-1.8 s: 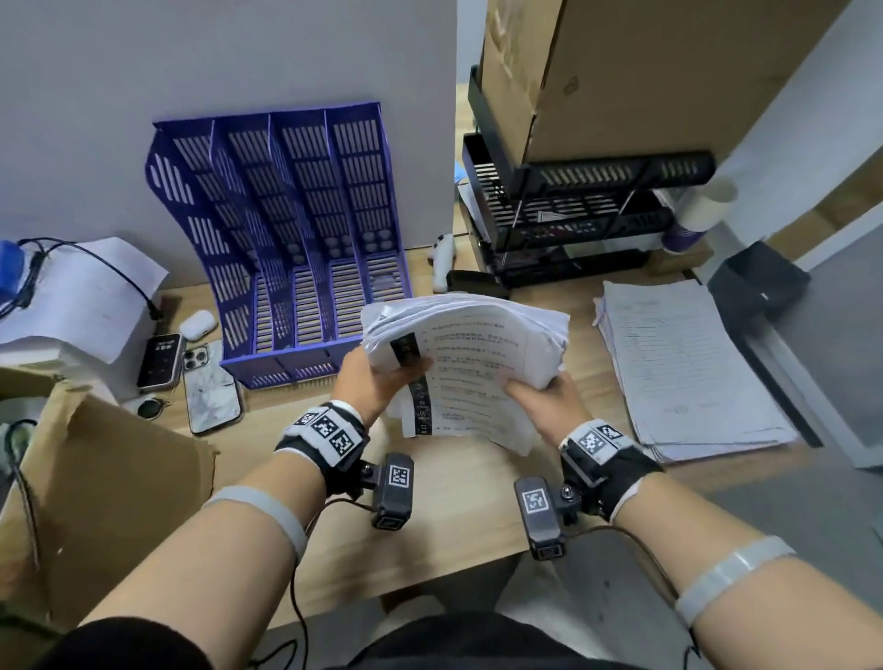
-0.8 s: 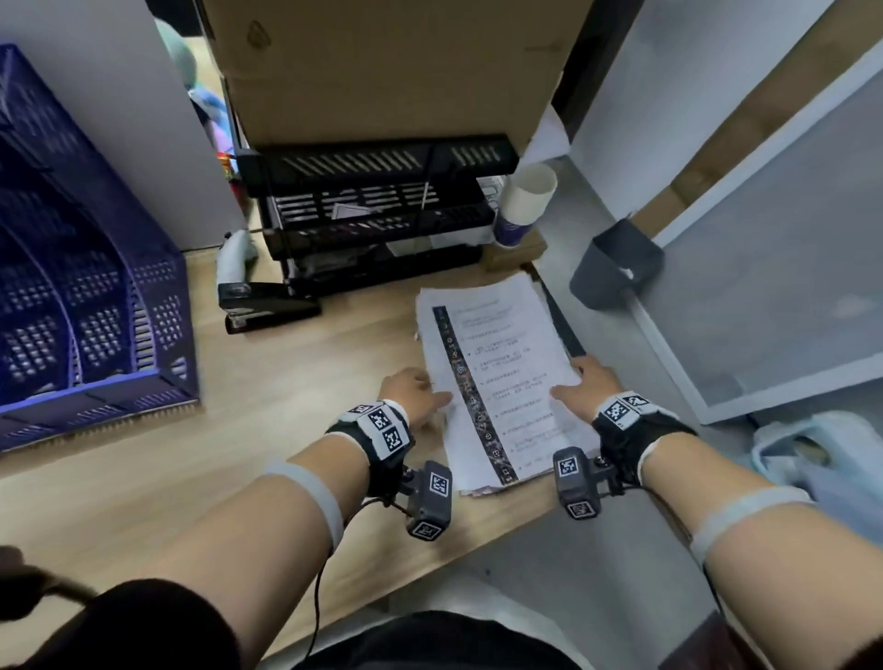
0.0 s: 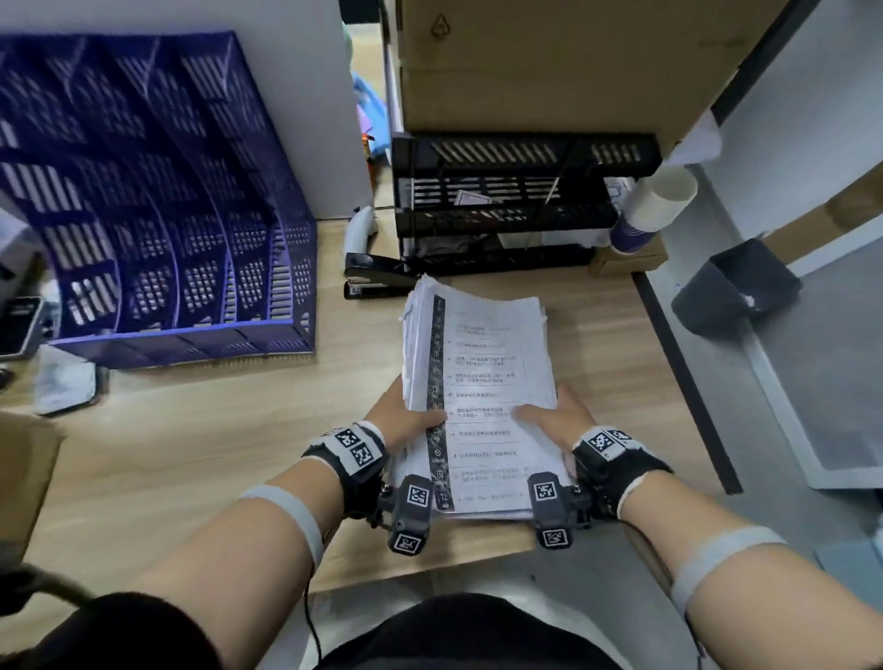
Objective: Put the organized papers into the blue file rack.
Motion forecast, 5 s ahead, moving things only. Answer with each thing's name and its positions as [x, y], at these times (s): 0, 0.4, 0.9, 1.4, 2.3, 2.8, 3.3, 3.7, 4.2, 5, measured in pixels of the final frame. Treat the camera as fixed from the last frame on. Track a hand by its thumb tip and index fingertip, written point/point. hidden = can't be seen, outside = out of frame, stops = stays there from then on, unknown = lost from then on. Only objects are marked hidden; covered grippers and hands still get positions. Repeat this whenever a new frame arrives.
printed papers with black side stripe: [480, 398] [329, 314] [278, 375] [299, 470] [373, 456] [497, 429] [585, 411] [609, 398] [624, 403] [624, 403]
densely printed papers: hidden hidden hidden hidden hidden [272, 459] [272, 459] [272, 459] [275, 484] [212, 510]
left hand: [450, 416]/[441, 385] [266, 377]/[247, 336] [190, 402]/[193, 392] [202, 478]/[199, 445] [243, 475]/[241, 466] [405, 448]/[404, 410] [536, 446]/[531, 399] [435, 380]/[450, 367] [194, 486]/[206, 473] [142, 498]/[140, 468]
right hand: [508, 415]/[536, 396] [364, 345]/[375, 299] [312, 405]/[322, 382] [347, 479]/[366, 452] [428, 445]/[430, 437] [556, 431]/[548, 416] [601, 451]/[598, 418] [582, 419]/[587, 390] [330, 481]/[349, 464] [307, 476]/[300, 478]

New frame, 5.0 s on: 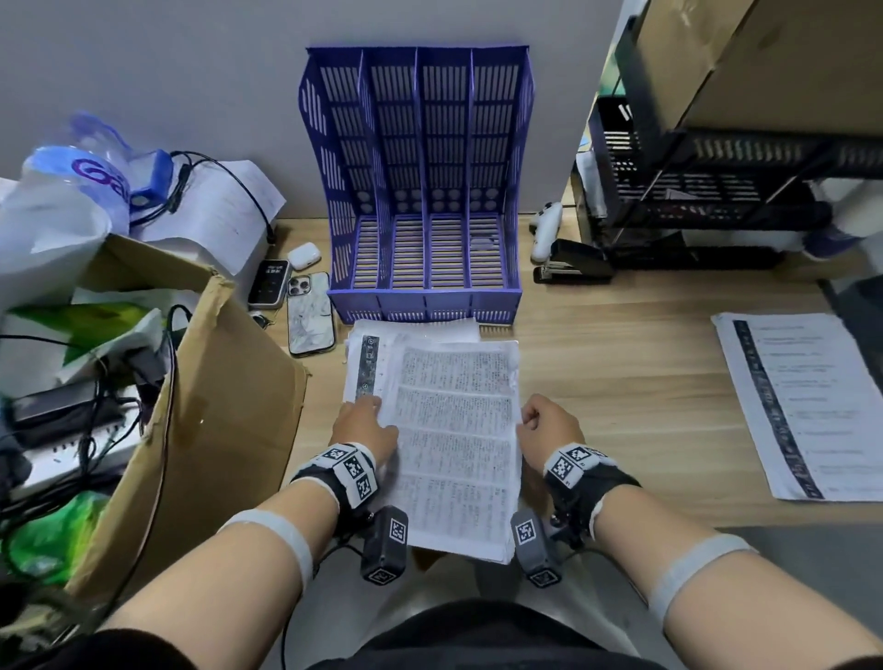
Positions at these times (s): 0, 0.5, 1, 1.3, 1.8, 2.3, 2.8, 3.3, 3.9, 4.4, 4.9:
densely printed papers: [453, 445] [592, 413] [664, 414] [679, 406] [688, 400] stops
text document with small heading: hidden [473, 419] [473, 419] [473, 419] [477, 439] [592, 405] [544, 417] [561, 393] stops
papers with black side and bottom stripes: [370, 373] [370, 373] [370, 373] [370, 373] [370, 373] [370, 373] [370, 373] [403, 419] [449, 414] [602, 368] outside
left hand: [389, 428]/[377, 406] [433, 401]/[431, 378] [638, 418]/[610, 392] [618, 392]/[613, 377] [417, 436]/[388, 414] [475, 425]/[481, 404] [464, 444]/[473, 405] [351, 421]/[345, 410] [414, 412]/[384, 394] [535, 354]/[528, 346] [749, 372]/[750, 377]
right hand: [531, 428]/[527, 428] [681, 398]/[670, 391] [699, 447]/[692, 414] [712, 427]/[699, 404] [523, 455]/[528, 458] [662, 416]/[663, 386] [609, 420]/[612, 395] [477, 434]/[471, 424] [520, 412]/[515, 395] [637, 403]/[638, 383] outside

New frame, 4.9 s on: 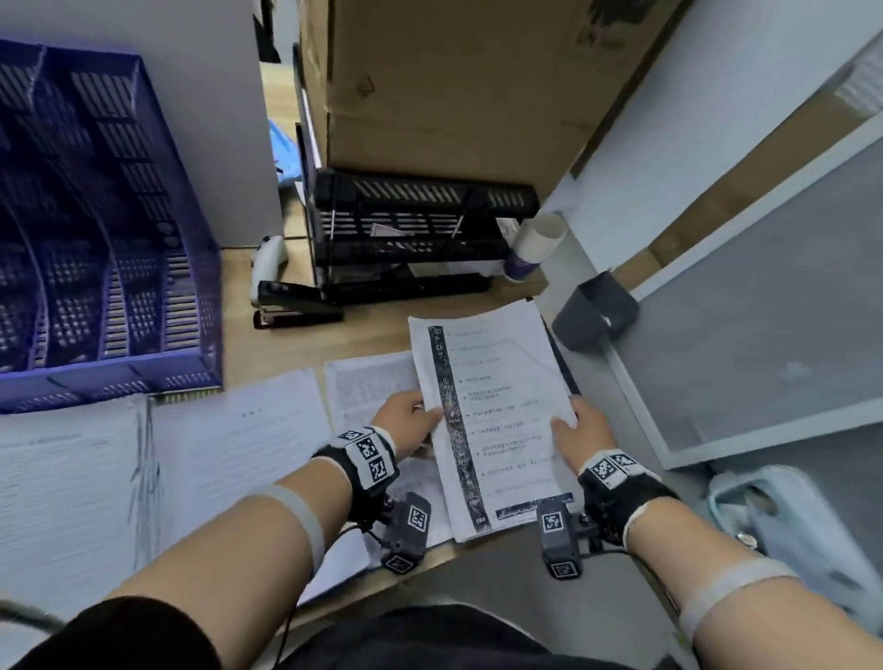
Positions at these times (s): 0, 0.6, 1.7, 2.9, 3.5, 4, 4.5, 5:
papers with black side and bottom stripes: [497, 414] [540, 389] [455, 440] stops
papers with printed table: [66, 504] [66, 504] [64, 539] [95, 535] [113, 575] [95, 590] [108, 582] outside
left hand: [441, 407]/[446, 411] [403, 401]/[416, 397] outside [2, 553]/[24, 521] outside outside outside outside
right hand: [559, 421]/[552, 408] [507, 398]/[503, 385] [127, 547]/[145, 536] [170, 531]/[202, 502] [207, 538]/[228, 534] [211, 547]/[216, 532] [247, 524]/[255, 495] [172, 524]/[171, 504]

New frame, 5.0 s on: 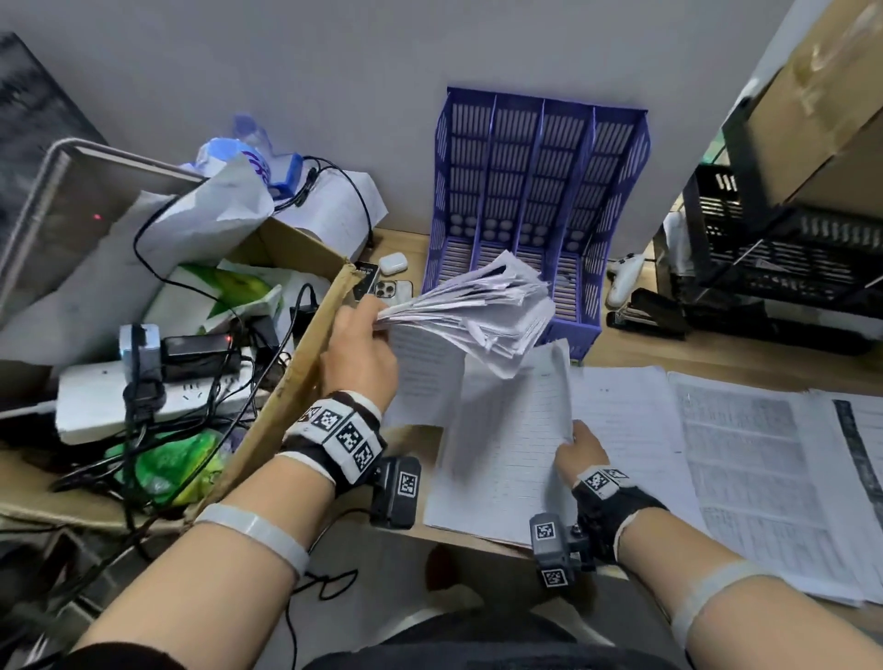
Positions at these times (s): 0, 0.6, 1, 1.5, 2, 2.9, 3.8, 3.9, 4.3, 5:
papers with printed table: [504, 445] [443, 397] stops
printed text sheets: [462, 325] [526, 387] [520, 438] [528, 444] [570, 456] [726, 443] [674, 442] [671, 428] stops
document with title cover page: hidden hidden hidden hidden hidden [586, 430] [586, 430] [586, 430] [569, 446] [669, 442]
left hand: [373, 335]/[388, 316] [448, 395]/[451, 370] [452, 442]/[444, 417] [450, 438]/[445, 420] [469, 437]/[468, 418] [595, 441]/[597, 434] [441, 438]/[429, 425] [442, 437]/[435, 428] [477, 429]/[472, 409] [588, 375]/[604, 378]
right hand: [565, 448]/[556, 435] [544, 419]/[546, 410] [561, 489]/[570, 476] [575, 482]/[582, 482] [628, 487]/[623, 483] [692, 476]/[691, 467] [663, 447]/[685, 426] [615, 452]/[619, 443] [613, 468]/[602, 466] [658, 406]/[673, 387]

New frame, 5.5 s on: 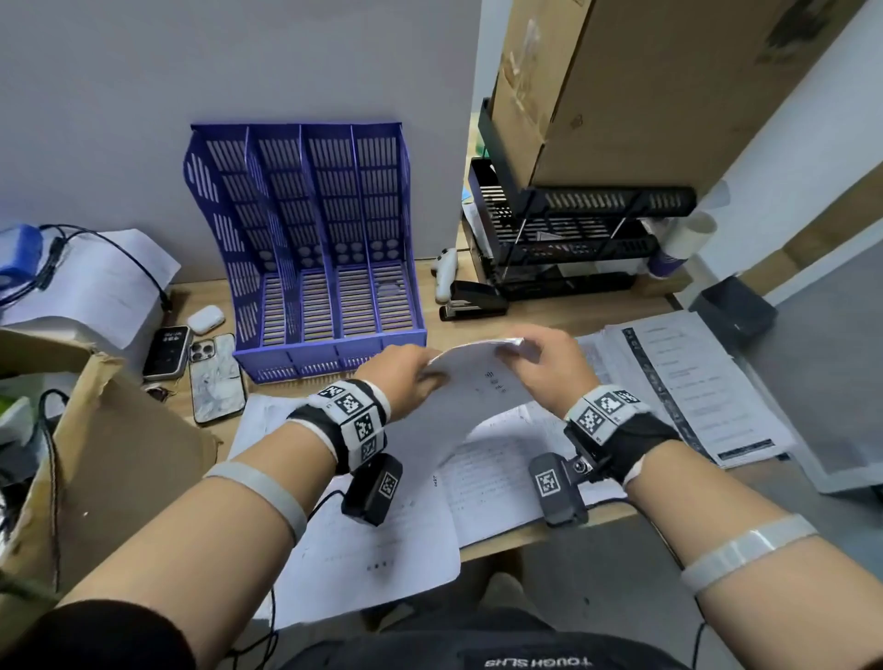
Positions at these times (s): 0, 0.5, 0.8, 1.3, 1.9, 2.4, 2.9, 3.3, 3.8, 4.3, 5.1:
document with title cover page: [469, 394] [478, 413] [490, 430] [481, 414] hidden hidden hidden hidden hidden hidden hidden
text sheet with handwritten marks: [373, 532] [373, 532] [373, 532] [357, 490] [374, 450] [458, 432] [476, 430] [476, 430] hidden hidden hidden
sheets with short handwritten notes: hidden hidden hidden hidden hidden [277, 499] [277, 499] [300, 512] [397, 441] [448, 427] [448, 427]
grayish printed sheet: hidden hidden hidden hidden hidden hidden hidden hidden [222, 515] [222, 515] [308, 491]
left hand: [447, 377]/[445, 375] [408, 390]/[389, 387] [310, 452]/[288, 441] [312, 477]/[320, 474] [375, 410]/[379, 414] [396, 450]/[390, 439] [282, 493]/[280, 487] [294, 497]/[286, 479] [389, 461]/[390, 446] [287, 488]/[275, 479] [285, 490]/[277, 470]
right hand: [501, 350]/[494, 348] [544, 419]/[534, 404] [555, 442]/[551, 419] [432, 486]/[446, 485] [426, 376]/[412, 364] [518, 444]/[511, 434] [444, 463]/[449, 447] [437, 468]/[430, 465] [516, 422]/[505, 411] [473, 451]/[464, 444] [454, 443]/[445, 445]

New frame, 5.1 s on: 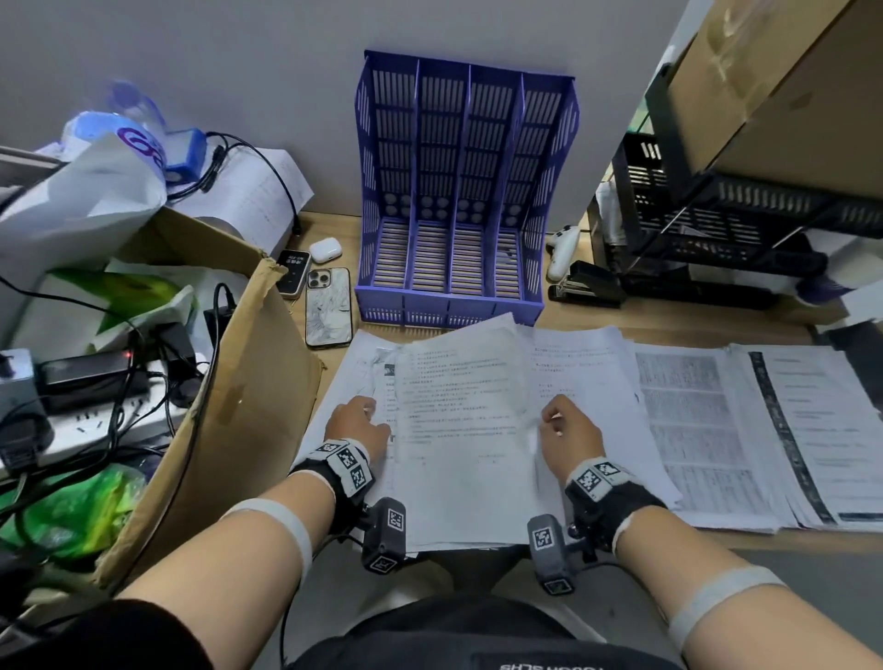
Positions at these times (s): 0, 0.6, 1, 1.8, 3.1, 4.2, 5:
grayish printed sheet: [466, 435] [582, 412] [569, 420] stops
worksheets with small pictures: hidden [437, 441] [437, 441] [399, 427] [652, 382] [711, 427] [711, 427]
faintly printed white sheet: hidden hidden hidden hidden [487, 417] [487, 417] [459, 438]
left hand: [380, 427]/[372, 407] [391, 424]/[373, 404] [386, 432]/[366, 415] [342, 412]/[345, 398] [615, 347]/[582, 336] [408, 431]/[373, 413] [424, 437]/[410, 423]
right hand: [554, 425]/[545, 424] [683, 422]/[676, 406] [572, 432]/[562, 413] [524, 440]/[516, 427] [707, 414]/[705, 386] [571, 426]/[563, 420] [503, 444]/[509, 450]

